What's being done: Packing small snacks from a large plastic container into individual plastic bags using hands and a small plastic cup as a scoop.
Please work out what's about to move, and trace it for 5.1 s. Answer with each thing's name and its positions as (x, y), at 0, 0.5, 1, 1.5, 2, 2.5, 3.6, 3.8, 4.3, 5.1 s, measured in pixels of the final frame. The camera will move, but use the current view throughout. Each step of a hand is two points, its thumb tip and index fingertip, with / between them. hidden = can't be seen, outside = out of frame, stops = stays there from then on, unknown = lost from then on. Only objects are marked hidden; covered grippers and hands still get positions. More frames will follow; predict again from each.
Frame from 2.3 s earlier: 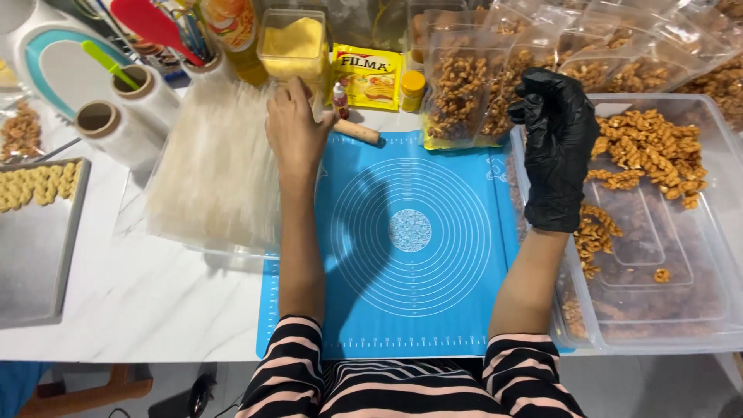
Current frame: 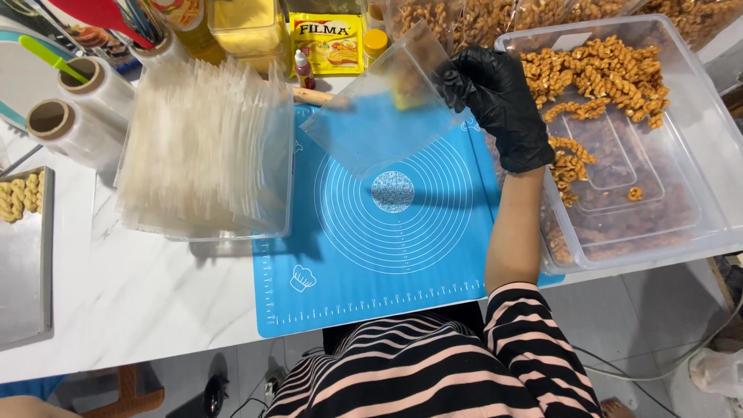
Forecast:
clear plastic zip bag: (381, 104) (395, 103) (389, 96) (390, 97) (390, 90) (384, 88) (386, 103) (385, 99) (398, 99) (366, 78)
right hand: (444, 76)/(445, 93) (438, 78)/(442, 91) (445, 65)/(447, 81) (422, 77)/(418, 70) (403, 101)/(399, 71) (410, 93)/(410, 79) (416, 114)/(403, 95) (416, 110)/(408, 75) (422, 87)/(414, 81) (402, 126)/(397, 131)

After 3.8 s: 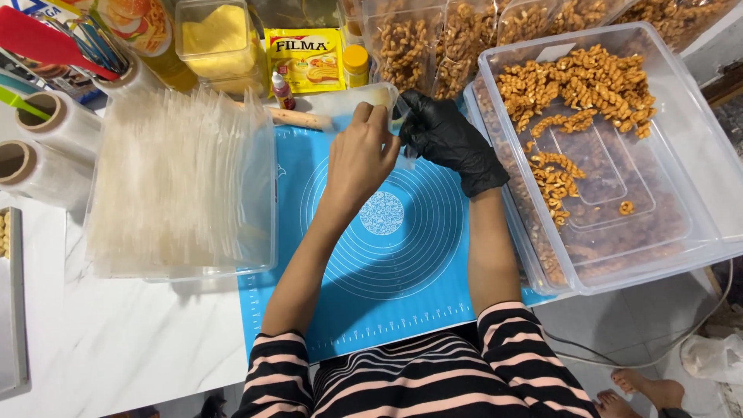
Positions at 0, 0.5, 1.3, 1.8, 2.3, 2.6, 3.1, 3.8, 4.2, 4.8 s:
clear plastic zip bag: (369, 122) (383, 124) (348, 101) (367, 123) (397, 130) (400, 135) (397, 146) (398, 146) (420, 160) (432, 135)
left hand: (390, 137)/(387, 136) (382, 126)/(372, 137) (380, 121)/(379, 125) (381, 137)/(374, 149) (397, 193)/(389, 93) (391, 198)/(381, 96) (371, 204)/(369, 101) (403, 177)/(408, 128) (438, 201)/(447, 139) (455, 174)/(453, 113)
right hand: (402, 131)/(392, 96) (408, 110)/(399, 105) (389, 150)/(384, 154) (392, 151)/(390, 159) (432, 149)/(400, 116) (431, 149)/(400, 122) (408, 167)/(379, 151) (401, 155)/(383, 146) (423, 170)/(409, 165) (625, 191)/(621, 160)

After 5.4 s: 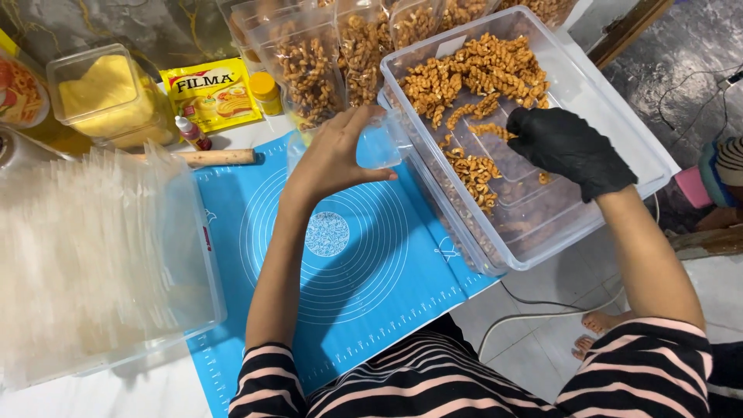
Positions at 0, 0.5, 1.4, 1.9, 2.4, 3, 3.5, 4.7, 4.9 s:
clear plastic zip bag: (366, 145) (375, 154) (379, 145) (381, 153) (376, 132) (383, 140) (381, 144) stops
long curved twisted snack: (492, 129) (396, 153) hidden hidden hidden hidden hidden hidden hidden
long twisted snack: (463, 111) (463, 111) (479, 115) (417, 149) hidden hidden hidden hidden hidden
thick twisted snack: (488, 104) (488, 104) (488, 104) (488, 104) (488, 104) (474, 126) (475, 137) (407, 139) (388, 147)
left hand: (395, 180)/(384, 112) (407, 191)/(394, 107) (399, 182)/(389, 111) (411, 189)/(400, 109) (405, 162)/(383, 99) (399, 175)/(388, 109) (399, 178)/(388, 109) (409, 185)/(388, 105) (406, 182)/(384, 103)
right hand: (513, 147)/(510, 131) (423, 152)/(416, 129) (476, 122)/(465, 105) (441, 149)/(422, 131) (510, 103)/(501, 91) (484, 140)/(465, 119) (467, 153)/(471, 129) (416, 143)/(402, 119) (417, 139)/(405, 117)

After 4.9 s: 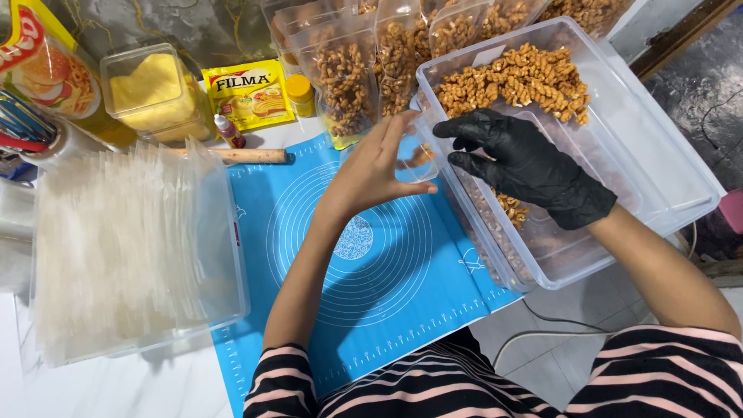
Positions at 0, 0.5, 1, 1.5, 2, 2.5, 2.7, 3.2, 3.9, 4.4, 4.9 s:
clear plastic zip bag: (410, 157) (392, 141) (397, 143) (419, 159) (411, 149) (406, 149) (406, 149) (415, 161) (412, 155) (419, 164) (404, 154)
golden twisted snack: hidden hidden hidden hidden hidden hidden hidden hidden (488, 136) (440, 153) hidden
left hand: (437, 193)/(420, 113) (415, 173)/(395, 106) (420, 177)/(401, 109) (441, 196)/(428, 122) (427, 180)/(419, 124) (426, 183)/(414, 117) (426, 184)/(413, 115) (438, 201)/(421, 119) (428, 193)/(417, 117) (438, 207)/(428, 120) (421, 186)/(408, 121)
right hand: (451, 151)/(440, 128) (483, 133)/(470, 119) (480, 146)/(477, 133) (463, 161)/(445, 153) (514, 107)/(504, 85) (493, 107)/(483, 89) (507, 101)/(503, 85) (447, 156)/(439, 141) (491, 143)/(487, 126) (447, 157)/(440, 139) (483, 129)/(483, 112)

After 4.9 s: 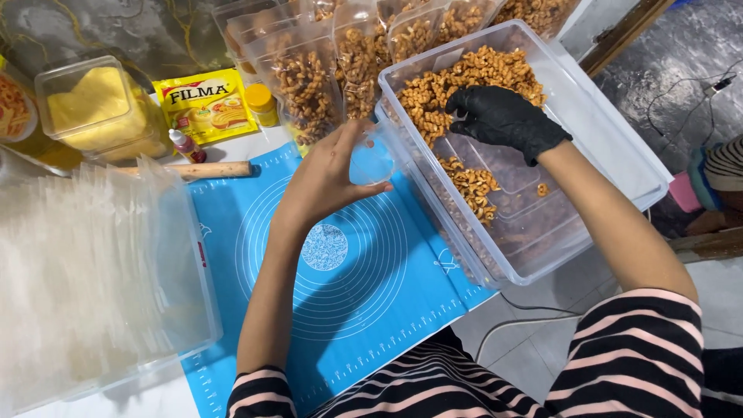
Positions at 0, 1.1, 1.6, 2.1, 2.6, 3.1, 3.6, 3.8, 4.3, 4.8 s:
clear plastic zip bag: (371, 159) (377, 166) (388, 168) (377, 160) (380, 162) (377, 162) (376, 159) (373, 160) (379, 162) (370, 159)
golden twisted snack: hidden (396, 163) (396, 170) (366, 173) (368, 172) hidden hidden hidden hidden hidden
golden twisted snack: hidden hidden hidden (443, 141) (427, 133) hidden hidden hidden hidden hidden
golden twisted snack: hidden hidden hidden hidden hidden hidden hidden (440, 113) (379, 168) (368, 168)
left hand: (391, 191)/(373, 125) (401, 202)/(384, 124) (408, 207)/(393, 133) (398, 193)/(380, 128) (403, 200)/(383, 130) (398, 194)/(378, 132) (397, 191)/(373, 124) (396, 192)/(371, 122) (401, 202)/(381, 127) (395, 200)/(372, 126)
right hand: (449, 129)/(448, 113) (407, 156)/(399, 139) (413, 163)/(413, 143) (446, 147)/(434, 131) (433, 144)/(420, 124) (445, 113)/(439, 98) (447, 129)/(428, 116) (458, 109)/(438, 99) (409, 150)/(403, 142) (446, 125)/(435, 110)

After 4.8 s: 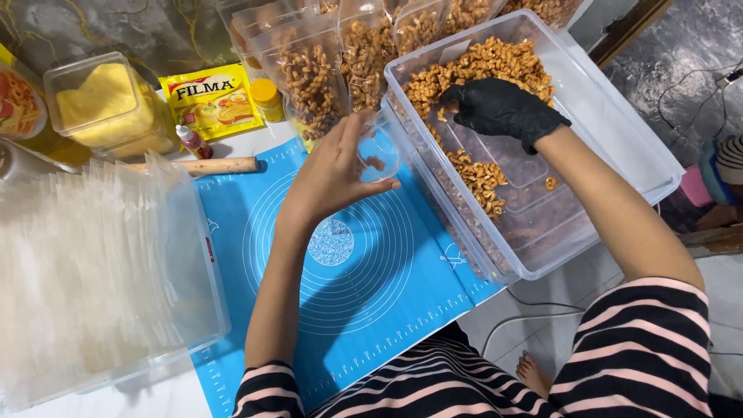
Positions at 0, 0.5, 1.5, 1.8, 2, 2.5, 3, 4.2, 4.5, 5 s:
golden twisted snack: hidden hidden hidden hidden hidden (455, 134) (432, 117) (392, 171) (392, 177) (391, 181)
left hand: (401, 194)/(378, 120) (404, 194)/(380, 123) (406, 191)/(384, 124) (406, 190)/(383, 123) (406, 189)/(383, 124) (404, 194)/(384, 123) (403, 198)/(381, 124) (412, 207)/(392, 129) (409, 205)/(391, 130) (404, 202)/(395, 124)
right hand: (452, 119)/(441, 104) (450, 129)/(442, 120) (460, 106)/(449, 79) (453, 115)/(452, 85) (454, 120)/(455, 91) (450, 143)/(447, 122) (430, 122)/(423, 102) (403, 161)/(396, 140) (410, 171)/(397, 162) (405, 186)/(390, 171)

